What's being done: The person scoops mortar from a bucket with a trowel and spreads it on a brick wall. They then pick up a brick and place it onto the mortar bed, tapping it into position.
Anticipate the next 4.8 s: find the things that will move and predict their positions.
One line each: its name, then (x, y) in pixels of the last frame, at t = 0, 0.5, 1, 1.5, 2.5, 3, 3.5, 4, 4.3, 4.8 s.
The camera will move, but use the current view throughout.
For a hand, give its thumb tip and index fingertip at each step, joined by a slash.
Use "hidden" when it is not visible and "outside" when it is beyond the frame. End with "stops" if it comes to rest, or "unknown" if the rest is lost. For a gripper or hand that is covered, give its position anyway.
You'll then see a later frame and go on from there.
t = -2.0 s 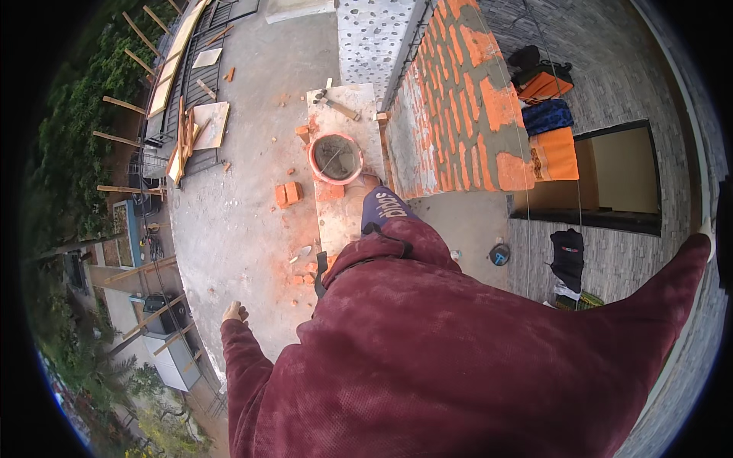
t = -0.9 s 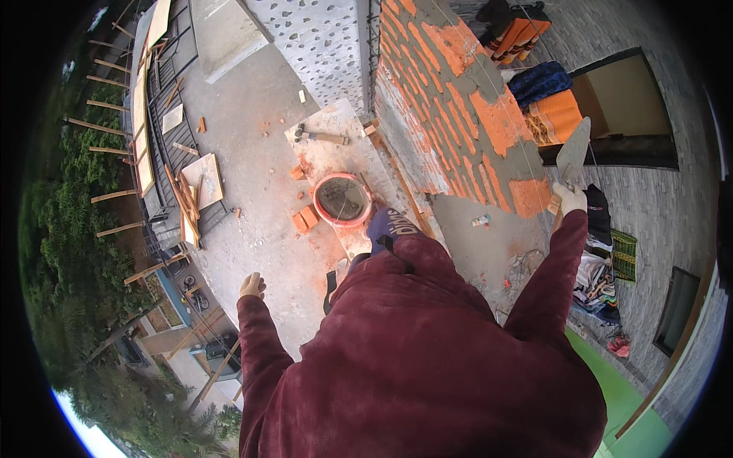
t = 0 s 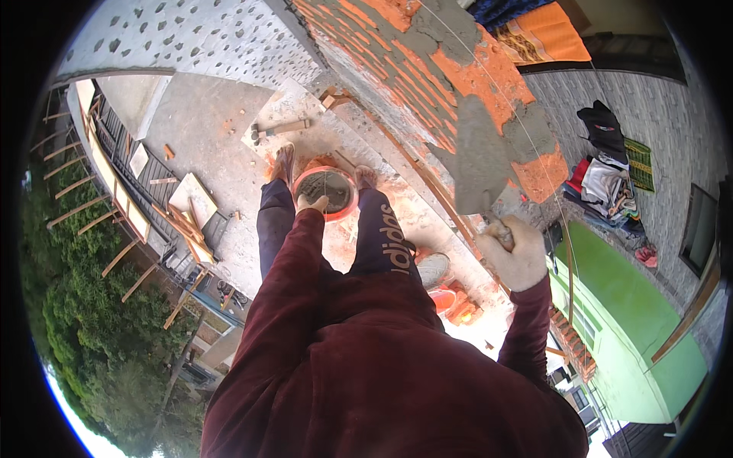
steel masonry trowel: (480, 169) (433, 226) (415, 255) (371, 289) (414, 229) (403, 209) (406, 237) (403, 232) (422, 218) (411, 210)
red bucket of mortar: (324, 192) (329, 195) (332, 182) (360, 144) (416, 218) (406, 212) (409, 211) (409, 211) (409, 211) (403, 209)
left hand: (324, 199)/(306, 195) (333, 207)/(337, 215) (322, 182)/(319, 194) (367, 150)/(356, 155) (413, 216)/(408, 218) (409, 185)/(403, 184) (361, 166)/(360, 163) (371, 176)/(370, 168) (406, 197)/(407, 180) (404, 183)/(402, 185)
right hand: (486, 240)/(497, 241) (418, 267)/(427, 266) (397, 284)/(403, 287) (343, 304)/(348, 306) (400, 247)/(407, 244) (396, 221)/(398, 221) (387, 246)/(390, 248) (386, 246)/(389, 246) (412, 235)/(416, 235) (400, 229)/(403, 229)

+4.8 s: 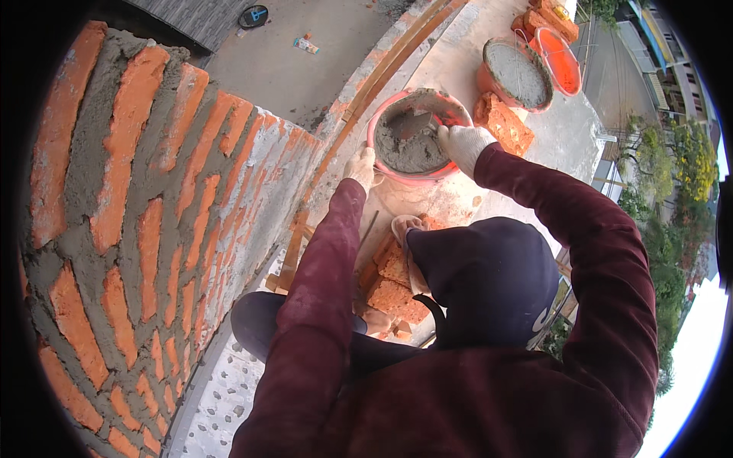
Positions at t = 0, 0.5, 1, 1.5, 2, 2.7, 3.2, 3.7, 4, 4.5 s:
steel masonry trowel: (417, 126) (411, 124) (440, 144) (431, 168) (438, 167) (460, 154) (474, 143) (454, 149) (455, 156) (444, 125)
red bucket of mortar: (419, 135) (426, 126) (424, 137) (428, 137) (439, 132) (449, 141) (455, 138) (440, 135) stops
left hand: (372, 146)/(377, 146) (367, 137)/(373, 135) (390, 165)/(390, 151) (394, 164)/(393, 151) (405, 149)/(405, 141) (422, 162)/(417, 136) (427, 156)/(422, 129) (414, 167)/(408, 146) (410, 162)/(405, 145) (399, 164)/(401, 146)
right hand: (458, 143)/(456, 137) (420, 134)/(415, 127) (462, 155)/(466, 158) (438, 185)/(433, 185) (496, 216)/(489, 215) (480, 182)/(480, 179) (492, 172)/(492, 166) (463, 170)/(462, 164) (469, 177)/(469, 174) (472, 151)/(467, 141)

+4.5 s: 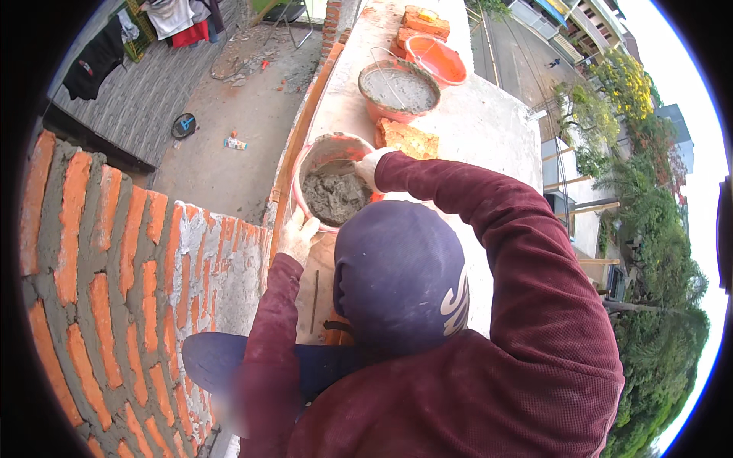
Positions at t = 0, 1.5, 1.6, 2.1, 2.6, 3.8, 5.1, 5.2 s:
steel masonry trowel: (341, 169) (353, 191) (351, 193) (326, 193) (337, 189) (333, 177) (346, 175) (345, 178)
left hand: (315, 222)/(313, 205) (307, 222)/(312, 216) (306, 224)/(311, 218) (303, 227)/(306, 221) (305, 218)/(309, 211) (297, 243)/(302, 240) (319, 221)/(311, 209) (319, 220)/(313, 210)
right hand: (375, 180)/(370, 175) (366, 206)/(364, 204) (362, 212)/(360, 212) (342, 206)/(336, 210) (371, 207)/(373, 209) (361, 187)/(358, 181) (387, 187)/(384, 181) (389, 190)/(387, 184)

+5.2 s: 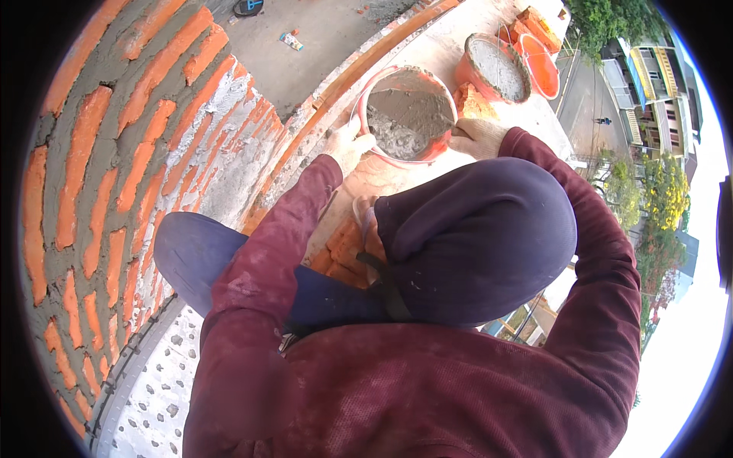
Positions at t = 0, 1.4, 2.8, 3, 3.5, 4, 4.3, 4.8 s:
steel masonry trowel: (418, 112) (429, 143) (416, 114) (430, 86) (416, 115) (420, 125) (422, 130) (409, 139)
left hand: (371, 137)/(367, 126) (386, 142)/(380, 122) (360, 140)/(359, 120) (359, 143)/(359, 129) (377, 136)/(375, 128) (362, 132)/(362, 122) (357, 144)/(358, 130) (359, 146)/(360, 126)
right hand: (456, 146)/(453, 139) (455, 167)/(455, 164) (443, 138)/(436, 122) (452, 112)/(453, 106) (432, 143)/(431, 136) (437, 114)/(447, 122) (440, 157)/(438, 151) (433, 165)/(435, 160)

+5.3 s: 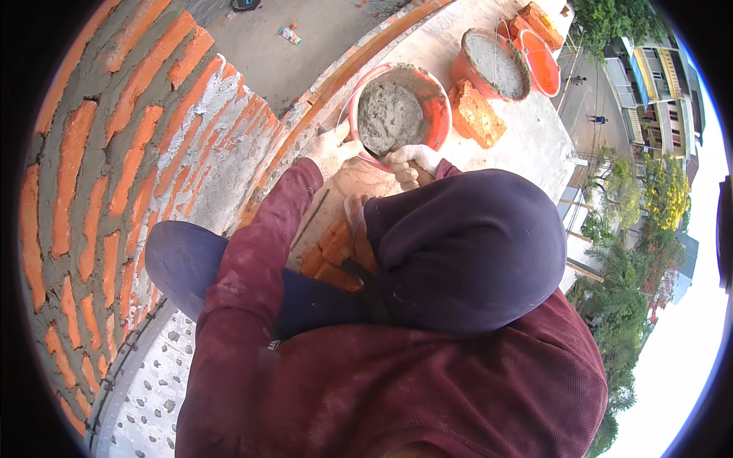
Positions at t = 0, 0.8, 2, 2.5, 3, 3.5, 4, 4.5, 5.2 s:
steel masonry trowel: (384, 155) (409, 136) (404, 110) (424, 100) (396, 113) (444, 98) (421, 148) (399, 126) (443, 117)
red bucket of mortar: (399, 116) (404, 117) (411, 109) (414, 111) (408, 109) (410, 118) (414, 119) (404, 115) (386, 118)
left hand: (358, 145)/(356, 120) (362, 138)/(361, 124) (348, 138)/(351, 127) (343, 146)/(347, 133) (334, 150)/(338, 134) (368, 139)/(365, 127) (379, 145)/(377, 121) (364, 152)/(358, 132) (358, 153)/(332, 133)
right hand: (405, 149)/(400, 159) (420, 156)/(431, 159) (427, 135)/(428, 135) (447, 132)/(447, 128) (415, 146)/(418, 143) (476, 133)/(472, 126) (429, 150)/(429, 145) (444, 176)/(444, 171) (492, 189)/(492, 178)

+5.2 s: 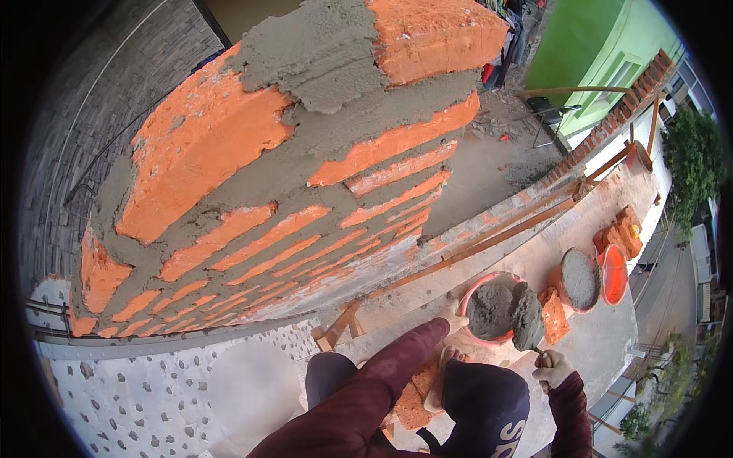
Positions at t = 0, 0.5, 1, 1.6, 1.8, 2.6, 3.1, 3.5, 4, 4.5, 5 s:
steel masonry trowel: (527, 322) (639, 257) outside hidden hidden outside hidden (526, 312) (494, 321) (488, 323) (546, 325)
left hand: (466, 320)/(455, 297) (333, 380)/(325, 366) outside outside outside (283, 451)/(289, 447) outside/(321, 432) outside/(346, 434) outside/(365, 456) outside/(363, 455) outside/(365, 442)

